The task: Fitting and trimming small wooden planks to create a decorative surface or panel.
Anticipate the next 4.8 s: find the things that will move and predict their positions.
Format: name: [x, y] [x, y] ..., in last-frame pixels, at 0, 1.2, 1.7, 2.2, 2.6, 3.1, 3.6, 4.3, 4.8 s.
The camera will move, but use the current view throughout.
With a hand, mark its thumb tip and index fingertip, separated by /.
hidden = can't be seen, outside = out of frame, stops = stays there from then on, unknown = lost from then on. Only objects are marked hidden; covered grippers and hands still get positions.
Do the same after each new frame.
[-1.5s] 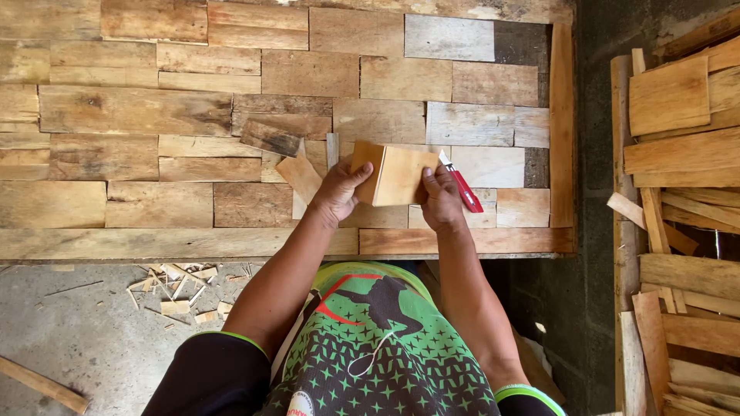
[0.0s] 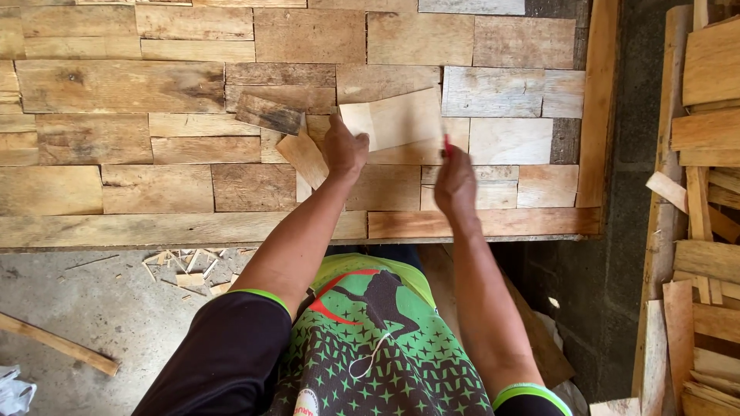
larger rectangular light wood veneer piece: [406, 119] [409, 118] [409, 118] [409, 118] [409, 118] [409, 118] [409, 118] [406, 127] [382, 107]
small pale wood veneer piece: [357, 125] [352, 123] [350, 126] [353, 123] [355, 122] [360, 123] [337, 132] [343, 122] [343, 122]
red utility knife: [446, 148] [373, 117] [374, 141] [379, 160] [381, 167] [394, 187] [413, 203] stops
left hand: [361, 134]/[341, 118] [349, 123]/[338, 93] [357, 127]/[338, 95] [356, 131]/[339, 93] [357, 132]/[340, 95] [362, 132]/[334, 90] [343, 144]/[303, 104] [415, 145]/[401, 126] [399, 108]/[401, 128]
right hand: [449, 159]/[445, 151] [379, 141]/[373, 113] [383, 160]/[373, 136] [393, 185]/[380, 153] [391, 193]/[381, 158] [396, 200]/[398, 189] [420, 180]/[427, 175] [448, 126]/[457, 125] [448, 128]/[450, 112]

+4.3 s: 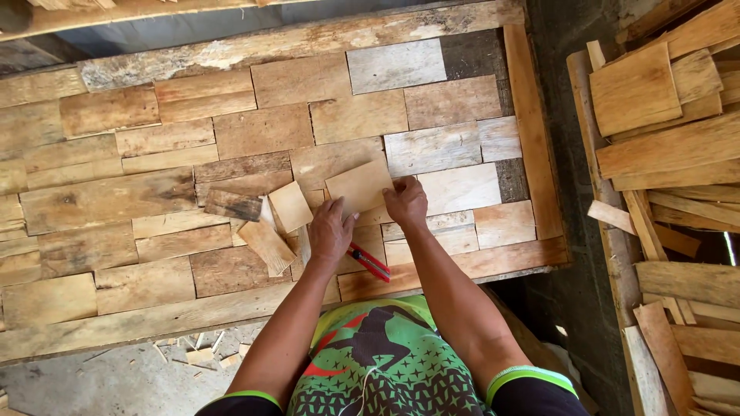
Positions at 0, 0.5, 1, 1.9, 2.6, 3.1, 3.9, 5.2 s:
larger rectangular light wood veneer piece: [361, 187] [333, 176] [415, 114] [460, 67] [458, 65] [460, 65] [459, 64] [462, 58]
left hand: [355, 213]/[340, 198] [326, 189]/[338, 202] [403, 104]/[408, 112] [431, 84]/[437, 63] [433, 79]/[436, 63] [430, 80]/[437, 58] [434, 77]/[436, 62] [427, 85]/[443, 66]
right hand: [386, 189]/[395, 185] [362, 206]/[359, 193] [457, 105]/[464, 94] [485, 63]/[501, 54] [485, 67]/[499, 52] [486, 67]/[502, 49] [483, 68]/[496, 47] [492, 64]/[499, 43]

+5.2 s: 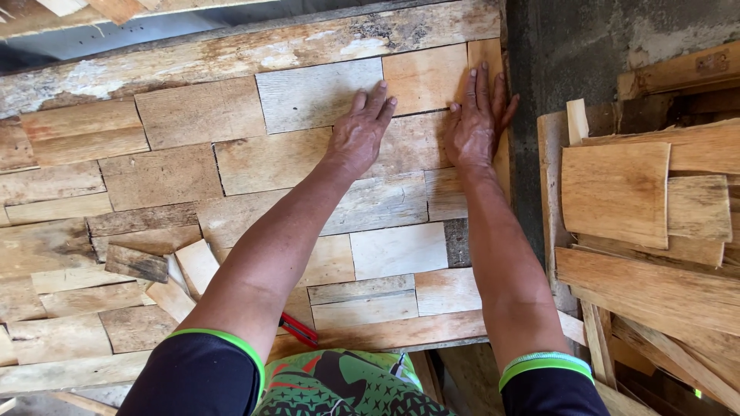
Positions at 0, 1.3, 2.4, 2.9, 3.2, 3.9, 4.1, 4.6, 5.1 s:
small pale wood veneer piece: [199, 267] [199, 267] [199, 267] [199, 267] [199, 267] [187, 286] [215, 296] [347, 306] [458, 260]
left hand: [366, 126]/[391, 96] [343, 203]/[340, 173] [346, 223]/[334, 184] [182, 284]/[163, 271] [211, 294]/[159, 251] [176, 288]/[171, 278] [189, 298]/[185, 290] [333, 297]/[333, 280] [332, 325]/[331, 304]
right hand: [457, 101]/[473, 67] [488, 113]/[490, 89] [438, 182]/[447, 164] [311, 285]/[308, 267] [247, 344]/[239, 326] [272, 371]/[270, 353] [262, 372]/[263, 353] [333, 348]/[364, 334] [437, 284]/[474, 279]

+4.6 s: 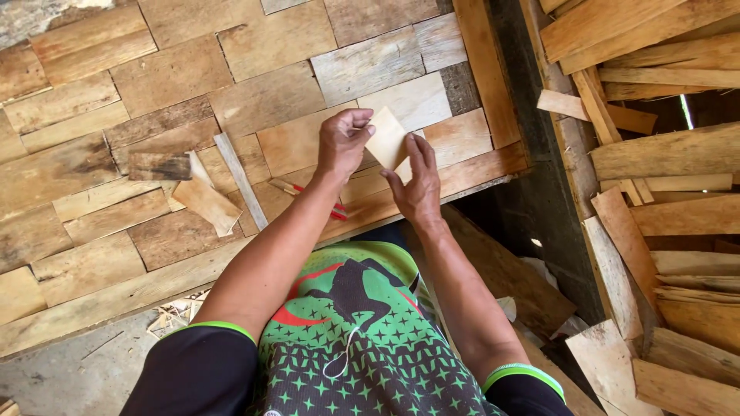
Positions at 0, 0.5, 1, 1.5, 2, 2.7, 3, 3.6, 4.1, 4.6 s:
small pale wood veneer piece: [386, 138] [468, 92] [467, 88] [466, 88] [465, 88] [466, 88] [467, 88] [467, 88] [465, 89] [370, 110]
left hand: [372, 126]/[369, 111] [375, 169]/[371, 147] [375, 179]/[371, 156] [376, 175]/[371, 149] [386, 164]/[383, 138] [383, 163]/[383, 133] [384, 164]/[384, 133] [386, 164]/[384, 133] [379, 166]/[382, 135] [356, 134]/[345, 116]
right hand: [383, 173]/[410, 135] [458, 115]/[487, 97] [456, 114]/[485, 97] [454, 113]/[484, 96] [450, 111]/[482, 96] [451, 111]/[480, 96] [453, 112]/[481, 95] [450, 111]/[478, 95] [453, 110]/[486, 88] [369, 137]/[394, 106]

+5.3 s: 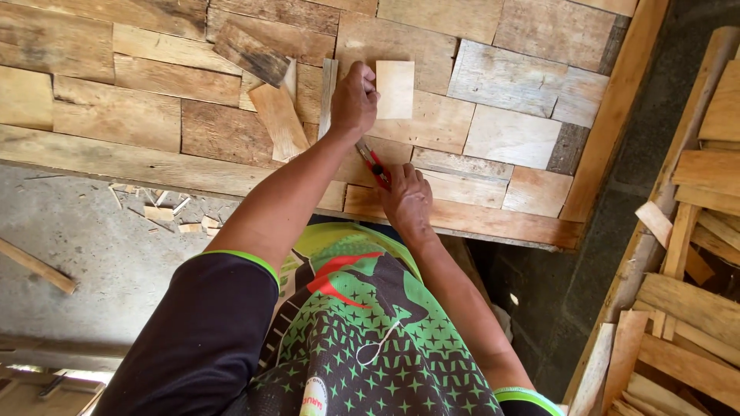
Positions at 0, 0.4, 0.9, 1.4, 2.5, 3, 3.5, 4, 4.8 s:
small pale wood veneer piece: [394, 89] [399, 90] [408, 98] [407, 93] [405, 91] [408, 89] stops
red utility knife: [378, 169] [380, 167] [431, 123] [426, 101] [425, 106] [427, 118] [428, 129] [427, 142] [429, 141]
left hand: [374, 93]/[371, 78] [376, 87]/[375, 77] [394, 108]/[416, 93] [403, 117]/[416, 92] [398, 108]/[414, 87] [410, 110]/[416, 87] [413, 114]/[415, 88] [412, 110]/[414, 89] [402, 107]/[405, 102]
right hand: [378, 193]/[390, 171] [392, 175]/[396, 172] [436, 153]/[446, 119] [420, 132]/[440, 93] [430, 144]/[437, 97] [433, 152]/[439, 106] [433, 163]/[439, 120] [430, 171]/[439, 132] [434, 171]/[443, 133]

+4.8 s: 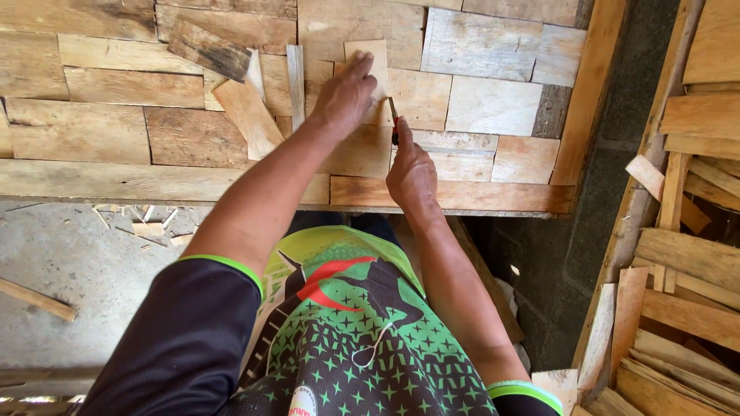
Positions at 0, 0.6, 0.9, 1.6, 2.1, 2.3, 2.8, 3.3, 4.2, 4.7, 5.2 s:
red utility knife: [395, 127] [385, 80] [386, 79] [389, 78] [392, 89] [393, 95] [394, 105] [395, 112] [397, 126] [398, 130] [401, 94]
left hand: [363, 94]/[365, 88] [364, 97]/[372, 67] [360, 96]/[372, 67] [367, 93]/[371, 92] [374, 96]/[377, 70] [374, 94]/[380, 66] [376, 92]/[381, 80] [379, 89]/[375, 91] [373, 87]/[373, 91] [387, 96]/[378, 86] [380, 91]/[377, 92]
right hand: [403, 158]/[407, 117] [389, 107]/[396, 69] [389, 106]/[397, 67] [397, 102]/[395, 67] [398, 112]/[397, 80] [400, 117]/[399, 86] [401, 128]/[400, 94] [401, 137]/[402, 102] [403, 157]/[405, 116] [402, 162]/[403, 121] [405, 124]/[412, 87]

